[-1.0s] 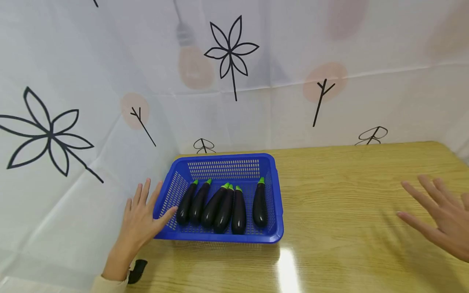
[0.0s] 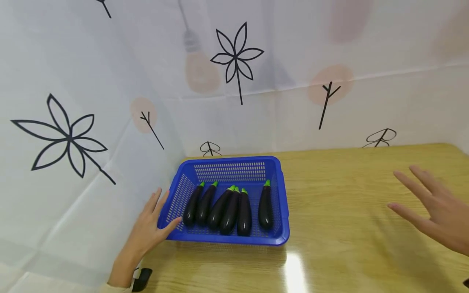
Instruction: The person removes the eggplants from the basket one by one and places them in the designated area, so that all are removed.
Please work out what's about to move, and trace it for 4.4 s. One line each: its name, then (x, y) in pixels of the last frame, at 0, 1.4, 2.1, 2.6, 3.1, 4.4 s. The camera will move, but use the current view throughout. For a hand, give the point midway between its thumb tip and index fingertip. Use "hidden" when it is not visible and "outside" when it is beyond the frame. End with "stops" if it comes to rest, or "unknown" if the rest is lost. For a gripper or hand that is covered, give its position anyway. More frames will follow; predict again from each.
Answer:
right hand: (404, 188) (323, 179) (296, 183) (281, 182) (266, 187) (260, 199)

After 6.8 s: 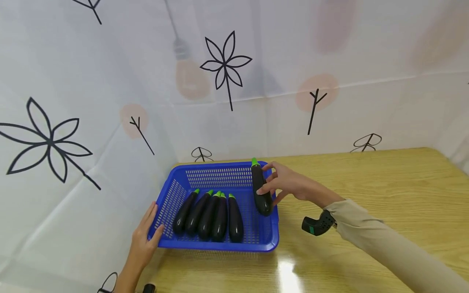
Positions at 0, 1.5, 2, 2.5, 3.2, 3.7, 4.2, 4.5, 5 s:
dark purple eggplant with green stem: (261, 189) (288, 184) (289, 186) (290, 187) (293, 189) (292, 189) (290, 189) (287, 190) (284, 191)
right hand: (267, 181) (293, 177) (294, 179) (295, 181) (297, 184) (296, 185) (292, 184) stops

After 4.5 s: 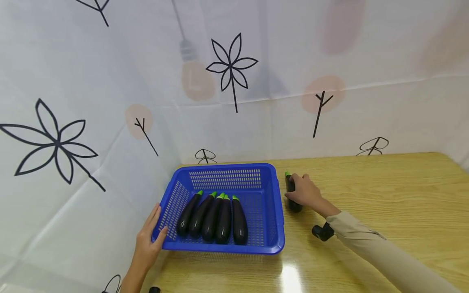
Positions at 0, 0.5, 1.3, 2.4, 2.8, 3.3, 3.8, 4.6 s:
right hand: (295, 188) (294, 186) (291, 177) (269, 181) (257, 185) (248, 193) (244, 201) (240, 213)

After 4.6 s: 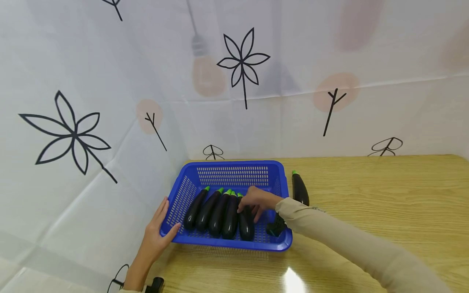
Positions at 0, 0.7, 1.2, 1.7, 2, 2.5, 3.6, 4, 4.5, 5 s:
dark purple eggplant with green stem: (245, 218) (245, 206) (245, 203) (250, 201) (253, 199) (262, 194) (280, 188) (286, 187) (294, 187) (300, 187)
right hand: (247, 210) (249, 200) (251, 194) (254, 189) (258, 186) (268, 181) (286, 174) (292, 173) (300, 173) (306, 173)

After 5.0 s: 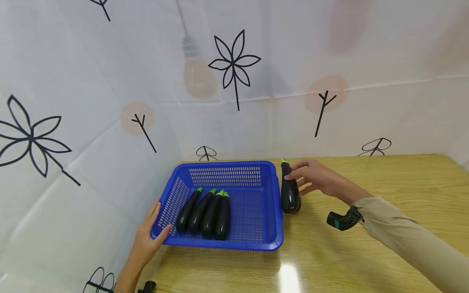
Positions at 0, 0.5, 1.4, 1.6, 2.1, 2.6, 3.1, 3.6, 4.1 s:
dark purple eggplant with green stem: (289, 187) (293, 190) (300, 192) (301, 192) (305, 194) (306, 195) stops
right hand: (296, 174) (300, 175) (306, 178) (307, 179) (311, 181) (313, 182) (314, 183) (314, 184) (317, 180)

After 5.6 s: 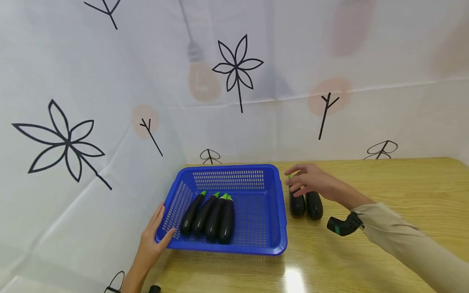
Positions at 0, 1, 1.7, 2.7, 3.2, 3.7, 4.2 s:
right hand: (293, 178) (263, 190) (246, 200) (234, 209) stops

